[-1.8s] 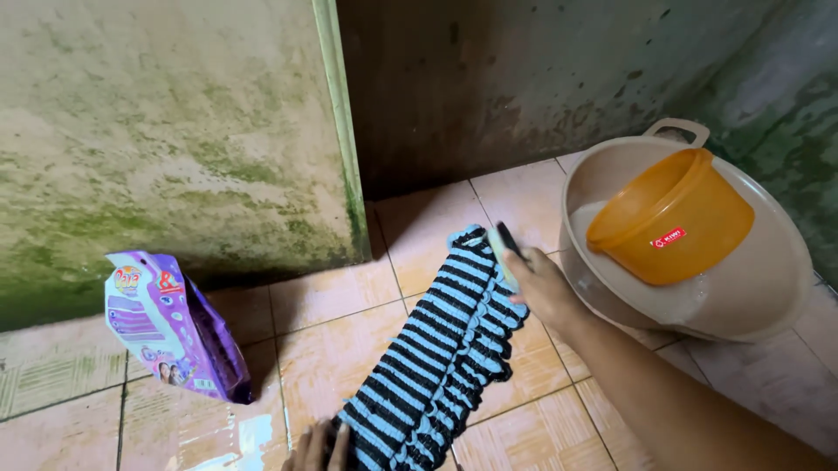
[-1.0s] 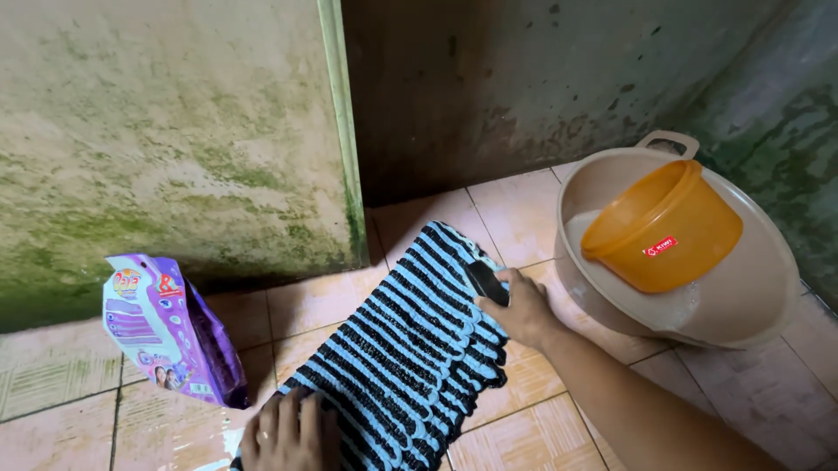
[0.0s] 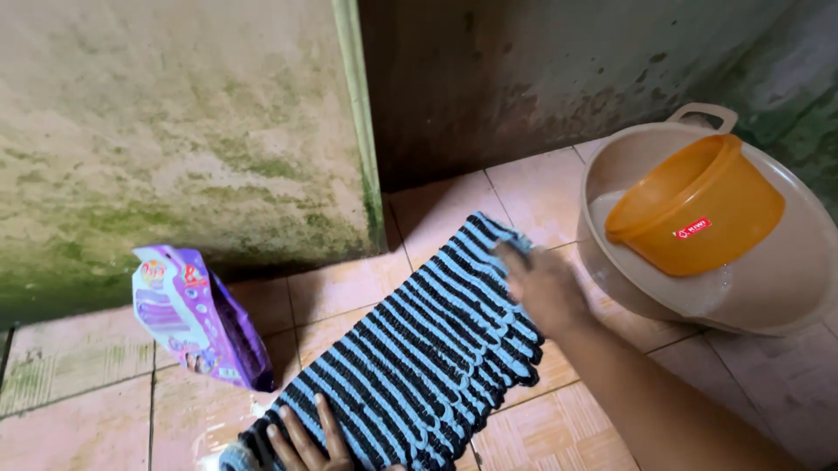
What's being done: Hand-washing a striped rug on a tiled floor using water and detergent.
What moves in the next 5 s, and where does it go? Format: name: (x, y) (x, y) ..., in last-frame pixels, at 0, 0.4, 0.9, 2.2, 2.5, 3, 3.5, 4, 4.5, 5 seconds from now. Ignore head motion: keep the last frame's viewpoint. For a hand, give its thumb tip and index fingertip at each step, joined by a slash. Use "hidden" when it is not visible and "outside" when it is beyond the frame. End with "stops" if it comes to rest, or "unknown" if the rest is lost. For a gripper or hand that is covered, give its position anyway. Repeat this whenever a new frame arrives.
black scrub brush: (519, 258) (373, 410) (414, 373) (414, 362) (456, 296) (369, 383) (411, 361) (536, 274) (554, 300) (421, 432)
left hand: (354, 422)/(320, 398) (365, 436)/(310, 387) (401, 470)/(319, 394) outside/(318, 393) outside/(318, 397) (399, 470)/(320, 397) outside/(318, 393) outside/(320, 396) outside/(317, 395) outside/(317, 395)
right hand: (498, 250)/(520, 282) (372, 452)/(352, 411) (424, 366)/(419, 335) (402, 382)/(402, 336) (449, 315)/(425, 281) (355, 397)/(365, 364) (395, 369)/(396, 327) (519, 290)/(519, 249) (530, 338)/(507, 290) outside/(389, 424)

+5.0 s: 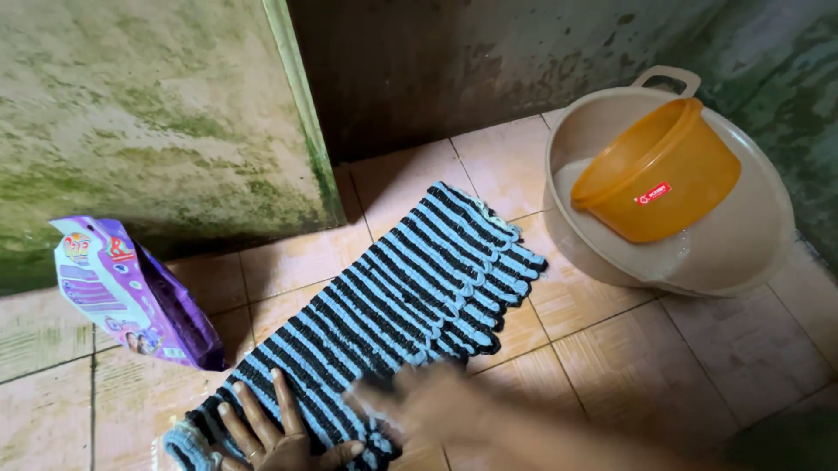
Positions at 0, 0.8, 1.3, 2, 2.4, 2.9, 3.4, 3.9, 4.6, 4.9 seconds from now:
black scrub brush: (382, 394) (492, 263) (377, 389) (374, 374) (450, 286) (497, 246) (395, 343) (360, 366) (424, 297) (424, 297)
orange plastic water dipper: (657, 171) (657, 171) (657, 171) (657, 171) (657, 171) (657, 171) (657, 171) (657, 171) (647, 178) (639, 186)
left hand: (362, 436)/(274, 363) (370, 440)/(280, 372) (360, 432)/(274, 371) (340, 414)/(275, 371) (369, 437)/(276, 364) (368, 440)/(276, 368) (365, 440)/(276, 374) (368, 442)/(272, 363) (370, 434)/(280, 364) (368, 433)/(278, 369)
right hand: (392, 440)/(350, 388) (490, 301)/(463, 251) (386, 438)/(347, 392) (374, 404)/(375, 366) (426, 299)/(435, 262) (469, 267)/(461, 223) (392, 371)/(362, 325) (350, 409)/(332, 354) (644, 141)/(712, 101) (701, 185)/(695, 136)

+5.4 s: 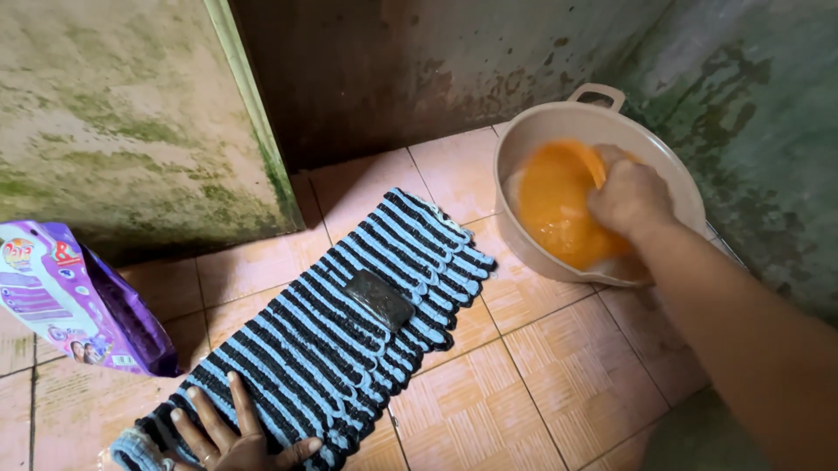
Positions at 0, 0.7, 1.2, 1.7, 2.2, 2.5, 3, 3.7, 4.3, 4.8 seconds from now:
orange plastic water dipper: (576, 205) (446, 192) (524, 91) (621, 197) (568, 128) (525, 114) (595, 194) (601, 222) stops
beige plastic basin: (600, 195) (600, 195) (600, 195) (600, 195) (600, 195) (600, 195) (600, 195) (604, 220) (601, 213) (613, 223)
right hand: (597, 197)/(598, 148) (496, 172)/(505, 124) (511, 138)/(544, 93) (585, 201)/(610, 181) (600, 115)/(626, 121) (530, 141)/(560, 122) (566, 208)/(592, 188) (566, 280)/(602, 276) (562, 267)/(594, 262) (559, 278)/(588, 281)

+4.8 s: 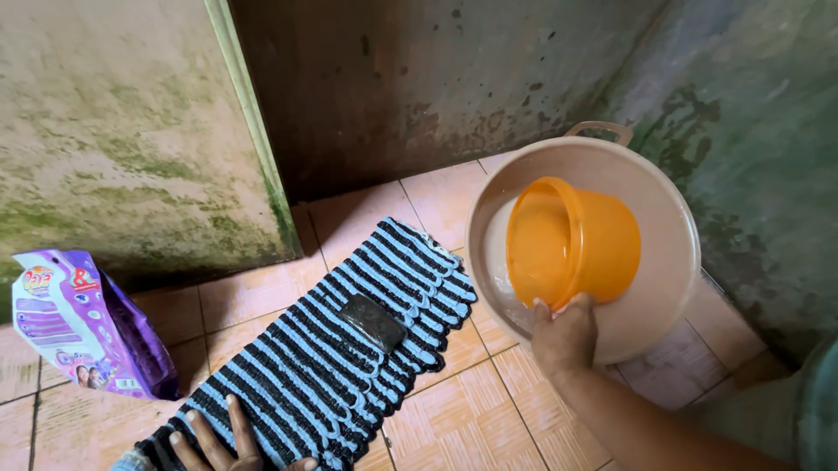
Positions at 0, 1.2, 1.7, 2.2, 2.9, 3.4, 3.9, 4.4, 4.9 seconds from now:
black scrub brush: (373, 323) (373, 323) (373, 323) (373, 323) (373, 323) (373, 323) (373, 323) (373, 323) (348, 321)
orange plastic water dipper: (572, 245) (586, 250) (548, 190) (532, 164) (533, 232) (469, 219) (532, 176) (492, 253) (492, 253)
left hand: (312, 450)/(235, 401) (299, 442)/(227, 404) (302, 445)/(229, 403) (309, 448)/(230, 402) (304, 453)/(228, 405) (311, 459)/(227, 400) (315, 469)/(222, 405) (313, 467)/(221, 403) (307, 469)/(217, 402)
right hand: (538, 301)/(565, 304) (576, 248)/(584, 229) (582, 185)/(602, 186) (534, 202)/(568, 188) (549, 230)/(566, 229) (489, 233)/(516, 224) (515, 205)/(544, 184) (385, 307)/(391, 273) (340, 343)/(346, 302)

